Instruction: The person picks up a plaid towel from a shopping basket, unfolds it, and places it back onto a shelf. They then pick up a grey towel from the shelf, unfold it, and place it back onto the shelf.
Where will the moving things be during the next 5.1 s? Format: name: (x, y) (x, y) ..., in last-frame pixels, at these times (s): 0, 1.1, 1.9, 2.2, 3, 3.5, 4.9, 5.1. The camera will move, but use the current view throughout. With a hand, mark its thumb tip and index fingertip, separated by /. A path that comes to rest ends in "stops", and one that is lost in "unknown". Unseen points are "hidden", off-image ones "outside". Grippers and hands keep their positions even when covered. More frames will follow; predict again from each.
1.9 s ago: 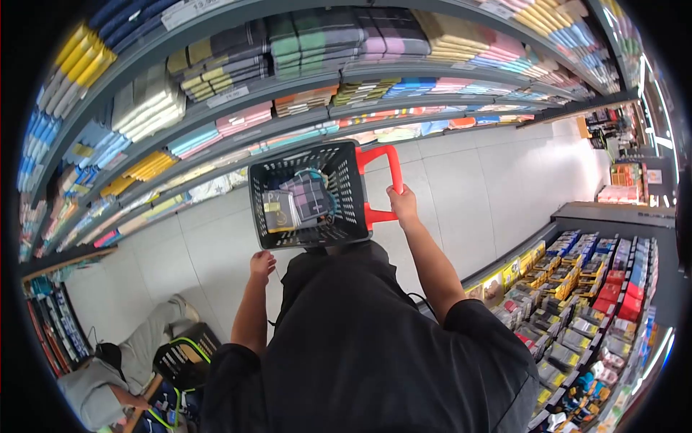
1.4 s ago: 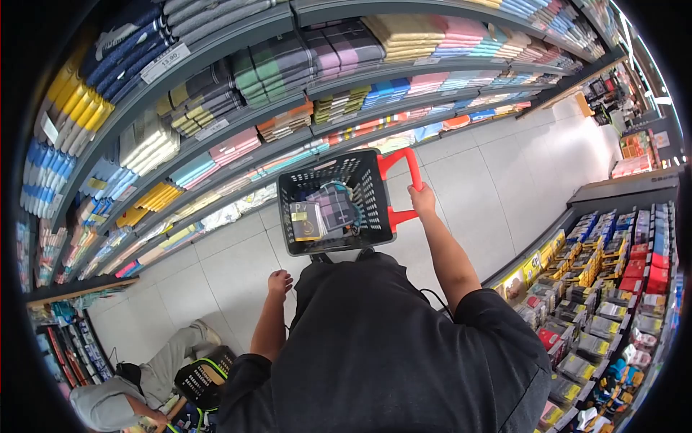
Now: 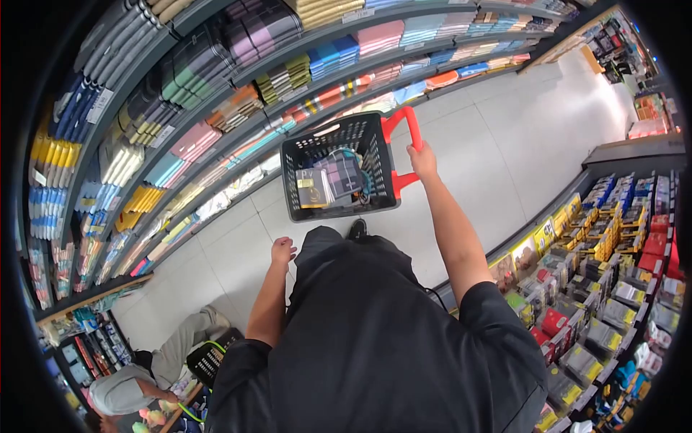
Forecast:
black shopping basket with red handle: (338, 168) (299, 155) (338, 97) (340, 95) (335, 133) (315, 113) (258, 111) (258, 111)
grey and pink plaid towel: (341, 175) (341, 175) (341, 175) (341, 175) (345, 174) (335, 143) (344, 122) (333, 125)
left hand: (291, 241)/(290, 239) (282, 209)/(282, 207) (328, 186)/(326, 189) (349, 168)/(343, 170) (336, 166)/(326, 160) (341, 148)/(335, 145) (300, 115)/(295, 103) (290, 115)/(287, 111)
right hand: (410, 146)/(414, 148) (410, 145)/(416, 147) (405, 117)/(406, 118) (405, 118)/(406, 118) (401, 124)/(407, 121) (398, 129)/(399, 123) (363, 94)/(357, 82) (353, 98)/(349, 83)

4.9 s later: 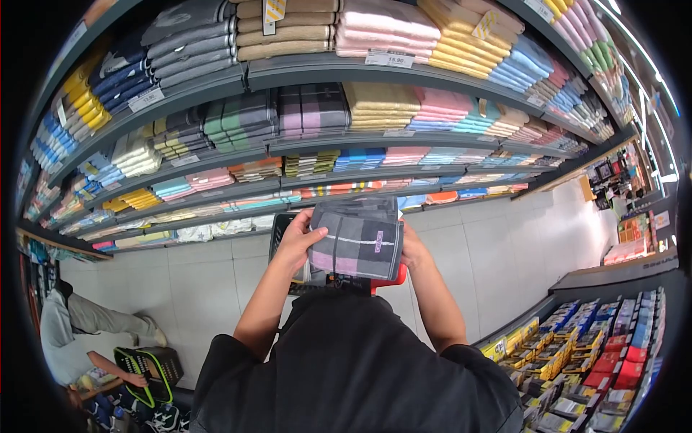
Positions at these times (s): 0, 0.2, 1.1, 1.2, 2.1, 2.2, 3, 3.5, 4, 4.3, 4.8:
grey and pink plaid towel: (355, 240) (344, 238) (337, 251) (337, 252) (343, 247) (344, 247) (345, 227) (346, 220) (357, 221) (356, 218) (337, 229)
left hand: (326, 230)/(323, 213) (316, 224)/(313, 215) (313, 256)/(314, 240) (312, 251)/(313, 235) (324, 219)/(322, 210) (320, 218)/(335, 218) (284, 214)/(287, 207) (272, 209)/(276, 201) (282, 239)/(281, 228) (290, 227)/(288, 223) (332, 222)/(329, 218)
right hand: (382, 229)/(380, 213) (372, 228)/(372, 209) (338, 250)/(331, 228) (337, 251)/(332, 233) (342, 226)/(346, 211) (343, 225)/(349, 211) (406, 206)/(407, 195) (419, 205)/(419, 195) (433, 200)/(433, 191) (423, 198)/(424, 190) (353, 216)/(360, 203)

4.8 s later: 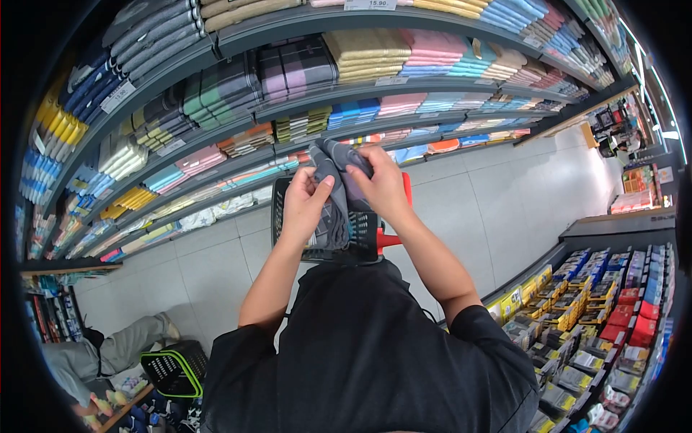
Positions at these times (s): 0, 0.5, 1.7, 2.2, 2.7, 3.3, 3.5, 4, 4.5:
grey and pink plaid towel: (337, 186) (329, 185) (319, 179) (321, 191) (325, 200) (332, 208) (320, 200) (320, 157) (299, 193)
left hand: (330, 178)/(326, 174) (325, 174)/(322, 168) (306, 175)/(301, 159) (303, 199)/(310, 180) (285, 212)/(303, 196) (332, 197)/(331, 188) (308, 173)/(313, 167) (286, 160)/(280, 142) (297, 179)/(314, 169)
right hand: (351, 168)/(358, 154) (338, 185)/(343, 166) (329, 226)/(323, 204) (358, 186)/(355, 171) (365, 199)/(368, 183) (348, 190)/(336, 156) (364, 206)/(354, 189) (367, 185)/(367, 167) (343, 223)/(341, 208)

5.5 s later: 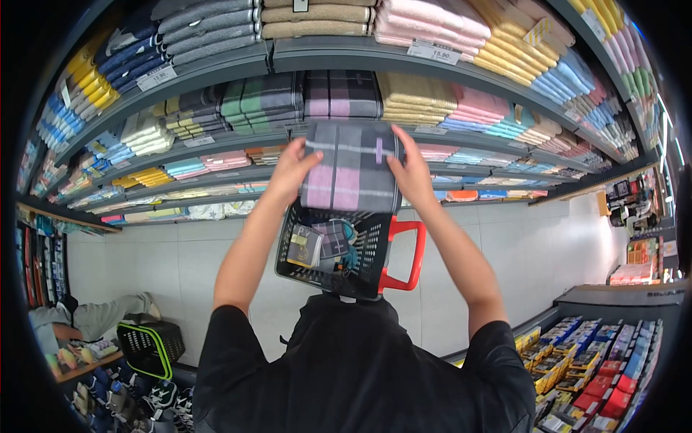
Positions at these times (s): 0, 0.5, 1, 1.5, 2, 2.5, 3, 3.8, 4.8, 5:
black shopping basket with red handle: (336, 247) (336, 247) (336, 247) (336, 247) (336, 247) (336, 247) (341, 247) (337, 241) (344, 235) (343, 234)
grey and pink plaid towel: (350, 167) (341, 92) (342, 94) (348, 97) (353, 97) (361, 101) (346, 87) stops
left hand: (322, 154)/(317, 139) (322, 50)/(315, 38) (319, 57)/(317, 44) (330, 61)/(327, 49) (348, 79)/(335, 68) (385, 79)/(377, 65) (396, 121)/(390, 102) (323, 274)/(318, 266) (334, 229)/(332, 229) (342, 235)/(340, 231)
right hand: (392, 157)/(397, 126) (371, 60)/(372, 51) (366, 56)/(368, 48) (368, 58)/(371, 48) (373, 53)/(376, 43) (429, 185)/(434, 167) (411, 240)/(419, 231) (417, 234)/(420, 231) (421, 238)/(427, 239) (420, 238)/(424, 237)

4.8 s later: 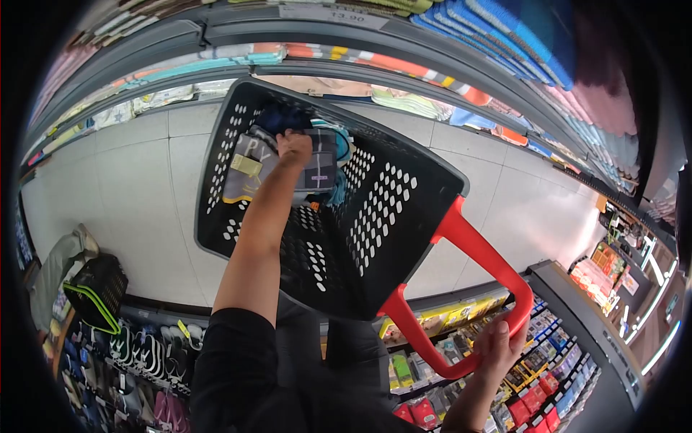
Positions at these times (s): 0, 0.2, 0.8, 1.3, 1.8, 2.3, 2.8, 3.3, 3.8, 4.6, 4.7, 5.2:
black shopping basket with red handle: (322, 200) (321, 203) (310, 228) stops
grey and pink plaid towel: (315, 160) (323, 172) outside hidden hidden hidden hidden hidden hidden hidden hidden hidden
left hand: (304, 146)/(301, 142) (318, 178)/(314, 166) outside unknown
right hand: (506, 321)/(509, 310) (505, 322)/(510, 313) outside/(486, 371) unknown

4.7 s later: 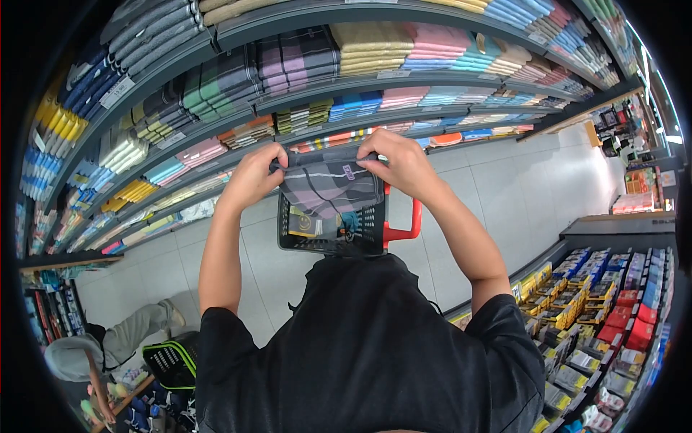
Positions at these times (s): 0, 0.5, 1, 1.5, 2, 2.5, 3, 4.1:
grey and pink plaid towel: (329, 182) (337, 188) (383, 192) (376, 167) (399, 157) (397, 163) (396, 160) (392, 202)
left hand: (280, 173)/(280, 163) (333, 176)/(326, 146) (393, 155)/(383, 151) (330, 112)/(324, 111) (312, 125)/(305, 118) (311, 146)/(303, 131) (301, 168)/(295, 150) (341, 181)/(379, 173)
right hand: (363, 166)/(365, 153) (343, 167)/(342, 148) (402, 192)/(393, 168) (424, 185)/(421, 176) (472, 140)/(471, 125) (460, 141)/(459, 134) (466, 132)/(469, 124) (445, 161)/(436, 153)

